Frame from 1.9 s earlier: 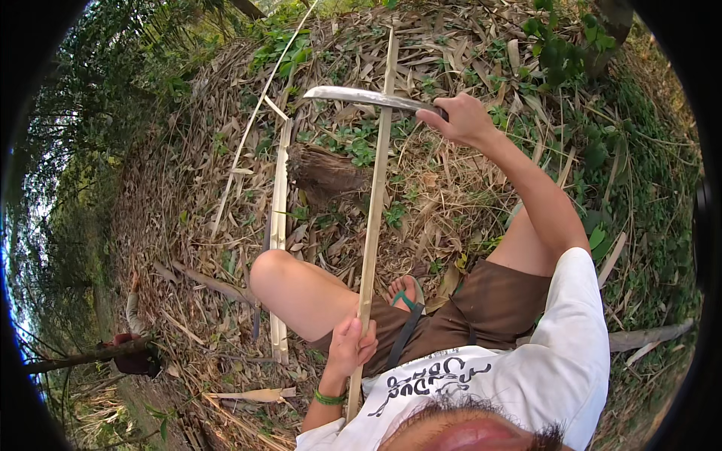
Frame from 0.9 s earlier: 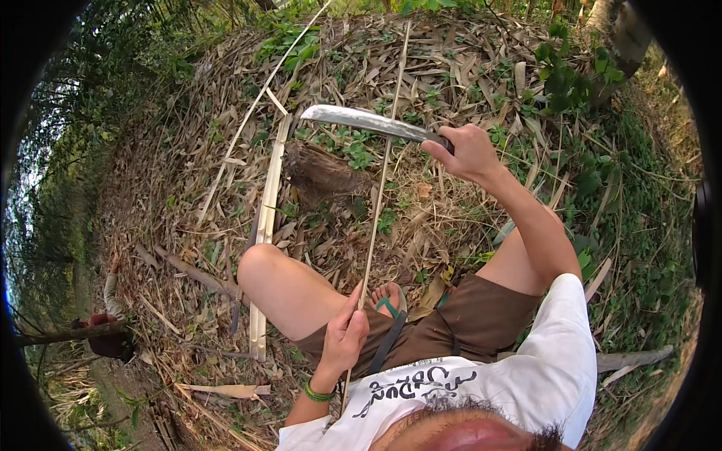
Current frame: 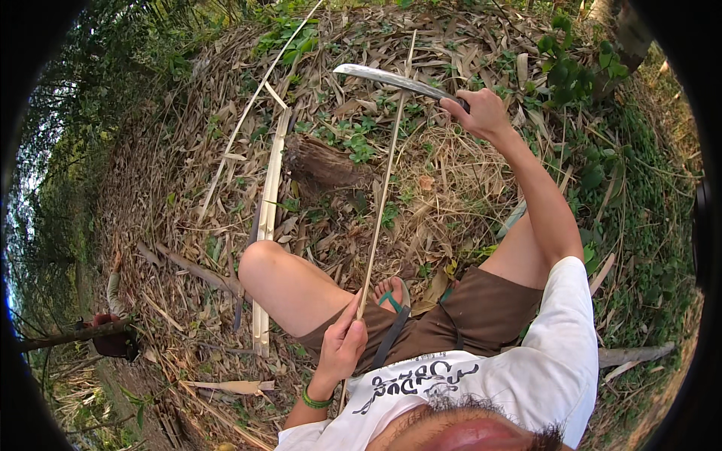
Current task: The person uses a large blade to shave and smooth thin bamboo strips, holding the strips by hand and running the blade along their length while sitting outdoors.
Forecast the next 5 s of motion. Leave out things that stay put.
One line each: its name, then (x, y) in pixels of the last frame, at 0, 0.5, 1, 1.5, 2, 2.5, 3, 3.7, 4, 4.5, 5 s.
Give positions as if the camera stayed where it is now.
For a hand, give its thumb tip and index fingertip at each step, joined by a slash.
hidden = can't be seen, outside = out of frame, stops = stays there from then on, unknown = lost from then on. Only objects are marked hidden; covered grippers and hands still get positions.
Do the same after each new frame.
machete with reddish handle: (408, 85) (440, 43) (353, 218) (377, 112) (370, 120) (362, 154) (408, 71) (348, 203) (354, 188) (350, 184) (356, 179)
long flat bamboo strip: (380, 220) (362, 217) (355, 193) (363, 218) (363, 215) (357, 212) (370, 219) (355, 223) (359, 216) (349, 219) (354, 216)
left hand: (361, 321)/(359, 293) (333, 302)/(358, 280) (347, 242)/(359, 223) (350, 262)/(360, 238) (348, 265)/(367, 242) (341, 274)/(361, 253) (342, 294)/(367, 277) (356, 248)/(371, 239) (357, 248)/(374, 240) (341, 242)/(363, 238) (347, 256)/(365, 264)
right hand: (441, 103)/(468, 112) (465, 78)/(471, 109) (386, 227)/(420, 205) (414, 136)/(445, 143) (409, 144)/(440, 148) (400, 165)/(431, 159) (435, 96)/(457, 112) (384, 212)/(415, 193) (390, 197)/(423, 177) (386, 198)/(419, 184) (392, 189)/(424, 172)

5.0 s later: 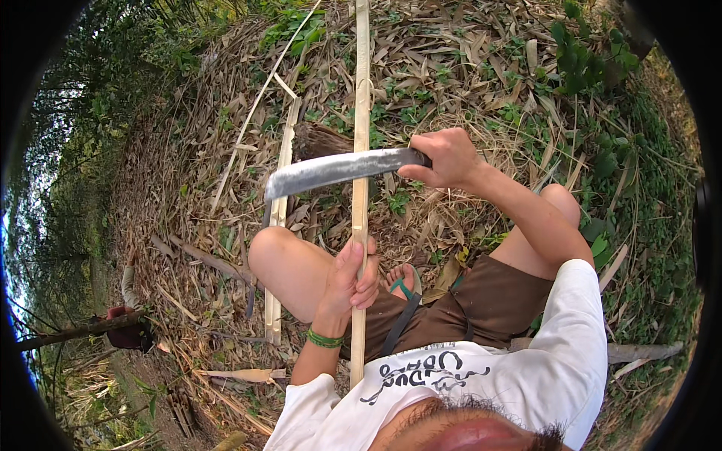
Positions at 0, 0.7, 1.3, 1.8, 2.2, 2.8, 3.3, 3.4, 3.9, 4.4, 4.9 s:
machete with reddish handle: (361, 165) (371, 137) (381, 127) (376, 115) (377, 121) (401, 79) (438, 48) (480, 45) (467, 30) (420, 42) (476, 46)
long flat bamboo strip: (360, 201) (368, 191) (373, 196) (369, 197) (377, 197) (388, 196) (390, 210) (408, 205) (109, 286) (149, 238) (338, 204)
left hand: (353, 241)/(371, 248) (358, 265)/(374, 276) (359, 282)/(372, 296) (359, 284)/(370, 298) unknown
right hand: (398, 174)/(430, 157) (412, 159)/(444, 148) (421, 138)/(451, 128) (415, 134)/(445, 130) (417, 133)/(443, 125) (439, 89)/(462, 97) (463, 69)/(482, 86) (492, 59)/(506, 81) (455, 71)/(470, 82) (404, 103)/(413, 110) (432, 68)/(445, 68)

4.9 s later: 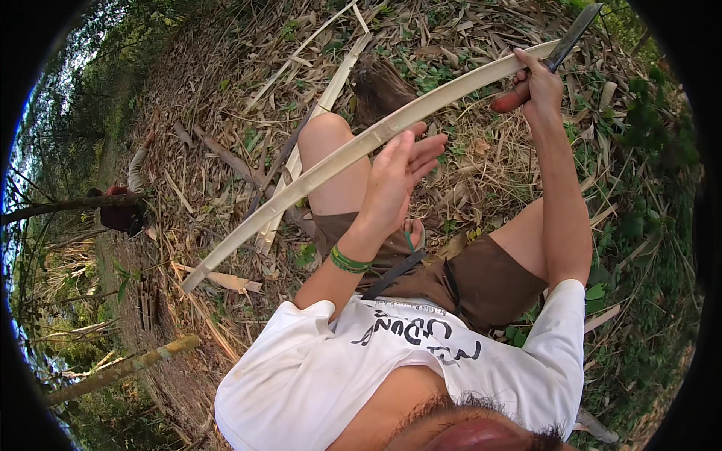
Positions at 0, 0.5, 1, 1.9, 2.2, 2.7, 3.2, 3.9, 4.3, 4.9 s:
machete with reddish handle: (562, 51) (536, 94) (562, 61) (417, 82) (432, 65) (415, 91) (419, 98) (431, 83) (501, 39) (526, 32)
long flat bamboo strip: (378, 135) (430, 171) (424, 162) (411, 119) (419, 124) (412, 124) (413, 126) (422, 133) (438, 137) (447, 150)
left hand: (403, 131)/(426, 127) (380, 215)/(391, 200) (412, 171)/(417, 186) (401, 116)/(406, 150) (401, 130)/(404, 165) (388, 151)/(388, 180) (381, 170)/(380, 197) (365, 215)/(364, 242) (365, 232)/(363, 253) (357, 259)/(355, 275)
right hand: (514, 50)/(526, 56) (535, 42)/(539, 49) (539, 54)/(542, 66) (449, 111)/(482, 105) (463, 100)/(490, 106) (449, 112)/(484, 112) (447, 118)/(483, 114) (473, 95)/(503, 108) (512, 75)/(533, 97) (536, 68)/(551, 93)

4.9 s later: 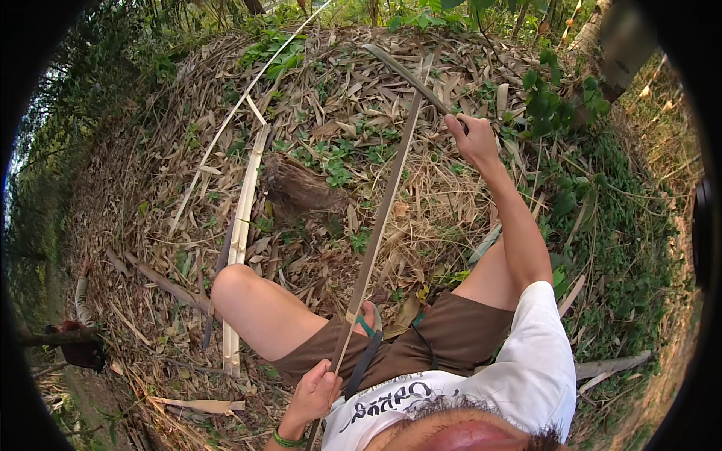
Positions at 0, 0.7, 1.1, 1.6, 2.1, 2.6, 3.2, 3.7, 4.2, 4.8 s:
machete with reddish handle: (420, 88) (407, 112) (415, 109) (433, 86) (450, 96) (367, 140) (339, 187) (336, 197) (361, 153) (339, 226)
long flat bamboo strip: (375, 239) (369, 244) (372, 248) (410, 247) (370, 249) (359, 248) (349, 242) (346, 243) (356, 235) (343, 252)
left hand: (330, 368)/(334, 380) (324, 376)/(330, 385) (326, 386)/(331, 393) (333, 393)/(335, 395) (330, 347)/(341, 370) (348, 283)/(377, 284) (347, 273)/(365, 289) (347, 297)/(361, 312) (350, 317)/(362, 331) (346, 309)/(354, 320)
right hand: (437, 124)/(456, 140) (435, 135)/(449, 143) (442, 125)/(455, 136) (451, 113)/(456, 136) (427, 119)/(432, 134) (395, 181)/(420, 181) (374, 205)/(407, 187) (373, 209)/(407, 194) (392, 183)/(424, 180) (371, 239)/(404, 217)

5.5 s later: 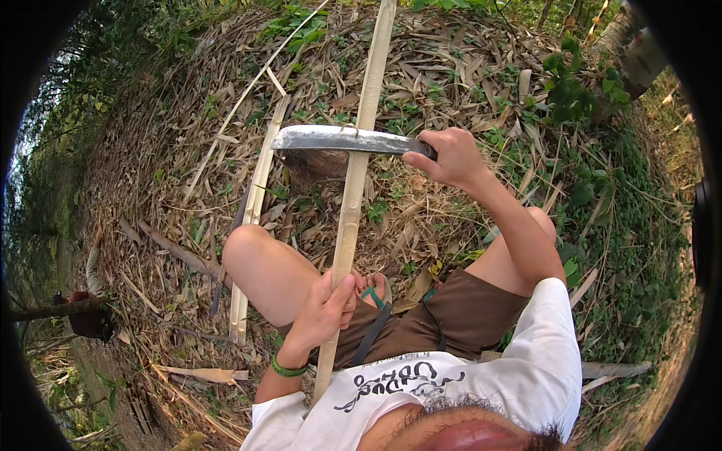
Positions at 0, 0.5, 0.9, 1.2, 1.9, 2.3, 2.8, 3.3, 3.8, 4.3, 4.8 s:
machete with reddish handle: (367, 141) (353, 166) (384, 111) (371, 130) (393, 104) (408, 77) (402, 85) (359, 131) (352, 192) (421, 69) (362, 128)
long flat bamboo strip: (351, 205) (356, 204) (367, 199) (365, 199) (366, 204) (365, 205) (334, 204) (339, 200) (340, 219) (353, 217) (346, 215)
left hand: (351, 275)/(359, 287) (355, 285)/(360, 296) (358, 298)/(361, 309) (355, 299)/(359, 310) (353, 309)/(355, 319) (346, 325)/(349, 334) (329, 288)/(344, 306) (337, 263)/(346, 288) (340, 267)/(344, 291) (340, 295)/(342, 318) (337, 266)/(343, 297)
right hand: (402, 159)/(433, 155) (389, 176)/(424, 163) (413, 141)/(440, 145) (410, 149)/(438, 152) (420, 127)/(448, 132) (430, 111)/(453, 125) (433, 118)/(447, 136) (394, 166)/(427, 161) (389, 202)/(424, 177) (441, 107)/(462, 124) (395, 165)/(427, 160)

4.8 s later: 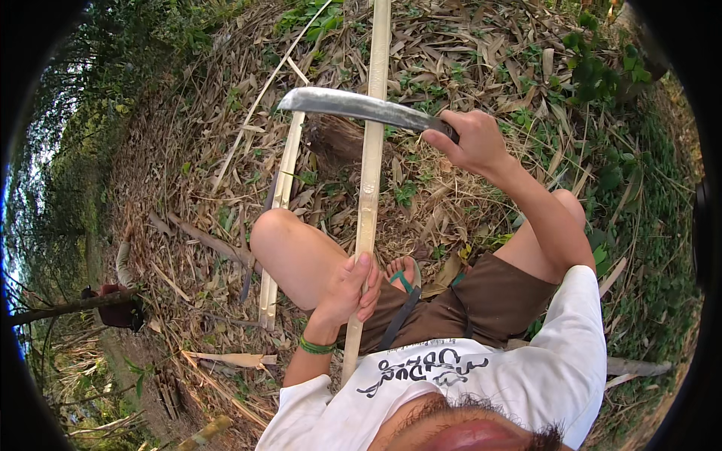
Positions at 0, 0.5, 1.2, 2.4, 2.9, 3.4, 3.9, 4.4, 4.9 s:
machete with reddish handle: (381, 110) (377, 158) (372, 155) (418, 62) (374, 174) (424, 65) (408, 91) (492, 42) (507, 46)
long flat bamboo strip: (369, 197) (361, 200) (361, 201) (381, 200) (378, 200) (393, 197) (385, 197) (411, 205) (427, 202)
left hand: (361, 249)/(368, 280) (357, 246)/(362, 276) (357, 259)/(360, 287) (356, 296)/(359, 325) (357, 289)/(356, 318) (358, 314)/(357, 339) (351, 324)/(347, 345) (353, 317)/(351, 348) (370, 275)/(409, 302)
right hand: (416, 146)/(449, 140) (416, 168)/(448, 150) (409, 169)/(443, 153) (450, 97)/(475, 109) (412, 184)/(446, 163) (460, 92)/(485, 103) (451, 110)/(468, 104) (473, 55)/(470, 69) (476, 59)/(484, 73)

